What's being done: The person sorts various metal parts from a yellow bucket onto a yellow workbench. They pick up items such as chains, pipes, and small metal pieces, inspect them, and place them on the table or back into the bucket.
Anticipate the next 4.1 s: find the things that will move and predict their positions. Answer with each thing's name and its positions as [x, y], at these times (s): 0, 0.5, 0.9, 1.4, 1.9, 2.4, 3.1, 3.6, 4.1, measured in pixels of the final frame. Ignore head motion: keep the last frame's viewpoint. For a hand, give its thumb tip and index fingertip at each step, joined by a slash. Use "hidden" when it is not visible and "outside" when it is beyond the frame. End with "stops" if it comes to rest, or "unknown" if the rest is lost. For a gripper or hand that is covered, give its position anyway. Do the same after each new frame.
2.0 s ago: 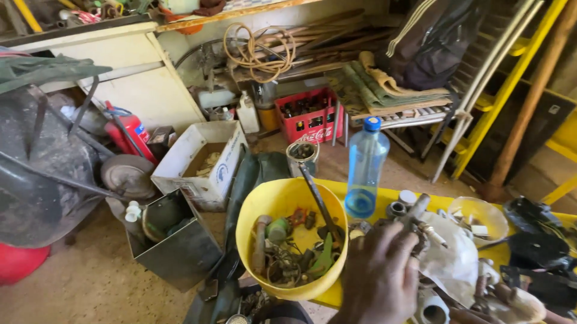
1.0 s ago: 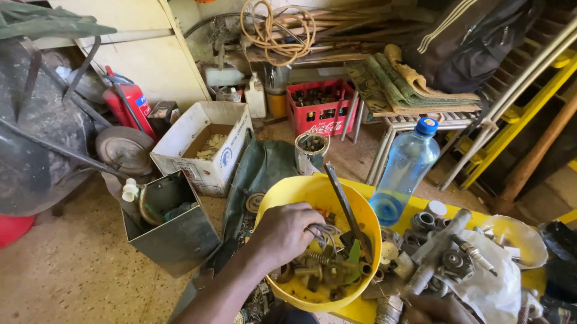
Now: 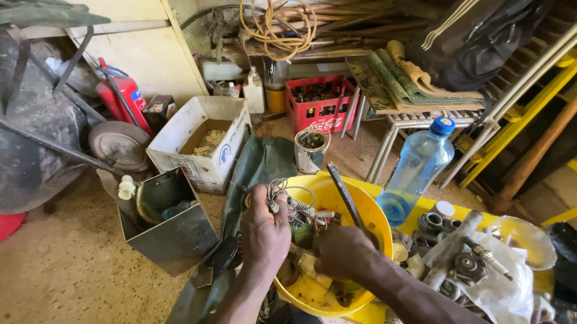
long flat metal file: [346, 200] [346, 200] [346, 200] [346, 200] [346, 200] [346, 200] [346, 200] [346, 200] [346, 176]
left hand: [283, 194]/[275, 196] [273, 193]/[269, 190] [274, 190]/[270, 189] [273, 190]/[268, 190] [273, 191]/[269, 191] [274, 190]/[271, 190] [271, 191]/[266, 190] stops
right hand: [320, 261]/[326, 262] [319, 247]/[327, 253] [304, 277]/[291, 276] [310, 264]/[327, 261] [311, 270]/[304, 262] [295, 261]/[289, 256] [318, 232]/[319, 223] [306, 244]/[311, 239] [338, 198]/[331, 196]

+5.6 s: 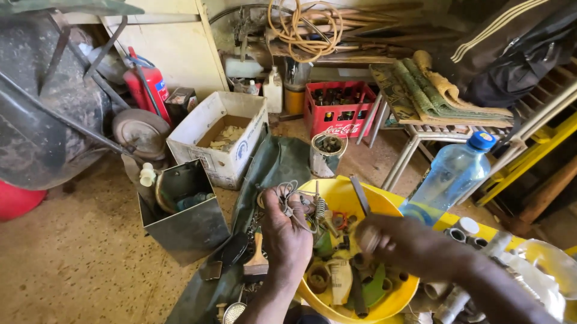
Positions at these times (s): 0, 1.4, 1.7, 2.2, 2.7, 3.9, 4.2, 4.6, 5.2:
tangle of wire and metal parts: [298, 203] [298, 210] [292, 210] [284, 209] [277, 209] [293, 235] stops
brown tape-like ring: [317, 277] [365, 266] outside outside hidden hidden hidden hidden hidden
long flat metal file: [361, 196] [361, 196] [361, 196] [361, 196] [361, 196] [361, 196] [361, 196] [348, 240] [351, 243]
left hand: [296, 196]/[292, 194] [304, 205]/[293, 197] unknown
right hand: [373, 248]/[360, 250] [340, 271]/[343, 265] outside outside outside [390, 314]/[382, 309] [383, 314]/[379, 310] [380, 311]/[379, 314] [388, 302]/[382, 312]

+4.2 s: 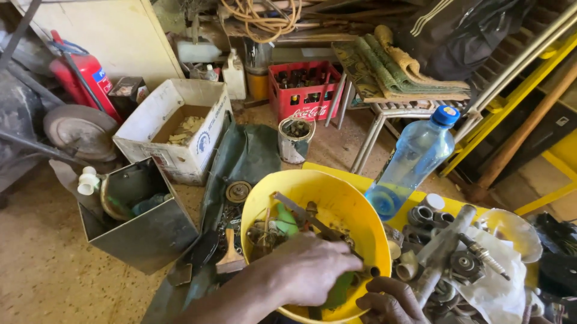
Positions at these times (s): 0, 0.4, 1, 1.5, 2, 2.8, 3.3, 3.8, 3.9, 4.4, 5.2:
metal tap valve: hidden hidden hidden hidden hidden hidden [361, 244] outside outside outside outside
long flat metal file: [308, 219] [323, 232] [327, 234] [291, 205] stops
left hand: [326, 276]/[358, 264] [319, 262]/[315, 269] [338, 261]/[337, 246] [325, 285]/[322, 292] [379, 285]/[355, 262] [361, 289]/[367, 282] [355, 230]/[346, 227] [388, 307]/[393, 283] [399, 322]/[407, 293] outside outside
right hand: [362, 308]/[359, 304] [359, 307]/[358, 310] [367, 297]/[361, 308] [359, 305]/[352, 295] [383, 323]/[376, 297] outside outside outside outside outside outside

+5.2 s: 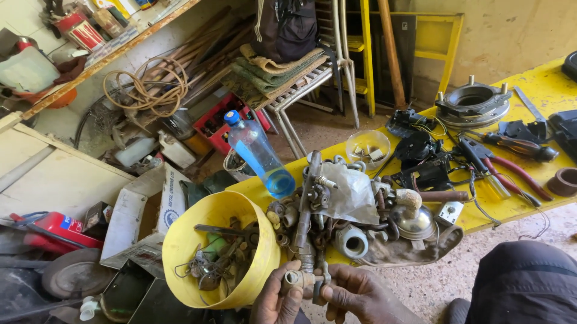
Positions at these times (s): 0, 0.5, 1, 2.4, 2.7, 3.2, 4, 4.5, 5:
metal tap valve: [305, 282] [319, 299] [226, 262] hidden hidden hidden hidden hidden hidden
short whitish pipe fitting: hidden hidden hidden [222, 224] [221, 215] [196, 227] [228, 255] [238, 261] [323, 271]
left hand: [297, 287]/[299, 263] [326, 312]/[312, 272] [237, 267]/[224, 250] [230, 222]/[228, 232] [220, 213]/[226, 219] [182, 234]/[203, 215] [238, 263]/[207, 247] [242, 270]/[227, 249] [345, 276]/[337, 264]
right hand: [324, 288]/[311, 283] [332, 284]/[318, 274] [320, 302]/[311, 280] [315, 269]/[310, 262] [309, 269]/[302, 262] [276, 280]/[265, 262] [314, 285]/[303, 272] [309, 287]/[298, 278] [338, 286]/[328, 261]

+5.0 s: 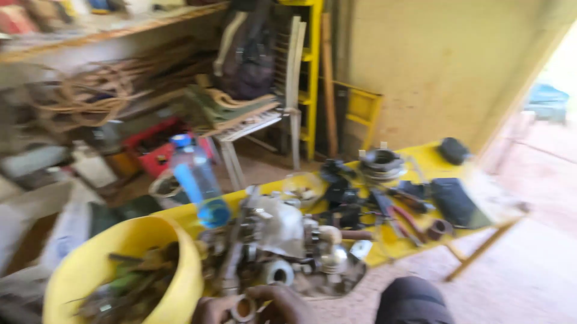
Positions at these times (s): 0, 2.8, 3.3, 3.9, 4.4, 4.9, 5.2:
short whitish pipe fitting: [243, 309] [209, 256] hidden hidden hidden hidden hidden
handful of metal fittings: [213, 248] [213, 248] [203, 251] [204, 250] [225, 248] [229, 240] [223, 229]
flat rusty metal plate: hidden hidden [182, 282] [182, 282] [182, 282] [188, 264] [174, 264]
left hand: [264, 314]/[258, 302] outside [110, 307]/[112, 298] outside/[68, 316] [88, 301]/[75, 284] [104, 296]/[86, 279] [101, 295]/[83, 277]
right hand: [256, 322]/[249, 298] [208, 266]/[195, 234] [210, 256]/[191, 245] [202, 262]/[187, 243] [228, 255]/[211, 238] [232, 242]/[217, 227] [228, 229]/[213, 210]

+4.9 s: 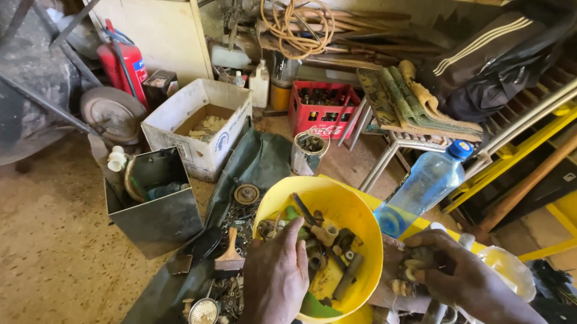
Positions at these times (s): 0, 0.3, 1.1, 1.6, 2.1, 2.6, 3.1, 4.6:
handful of metal fittings: [413, 268] [426, 259] [336, 239] [324, 246] [340, 267] [349, 255] [373, 233] [313, 302]
flat rusty metal plate: [397, 277] [402, 276] [339, 280] [304, 240] [316, 263] [313, 262] [287, 229] [352, 221]
left hand: [305, 242]/[299, 214] [307, 240]/[301, 213] [309, 243]/[307, 242] [287, 238]/[283, 233] [291, 244]/[290, 236] [293, 246]/[290, 238] [248, 222]/[244, 212] [321, 194]/[314, 192]
right hand: [420, 275]/[407, 246] [438, 267]/[428, 232] [342, 238]/[339, 206] [341, 257]/[334, 228] [349, 274]/[322, 244] [352, 244]/[342, 232] [371, 236]/[360, 230] [298, 301]/[312, 297]

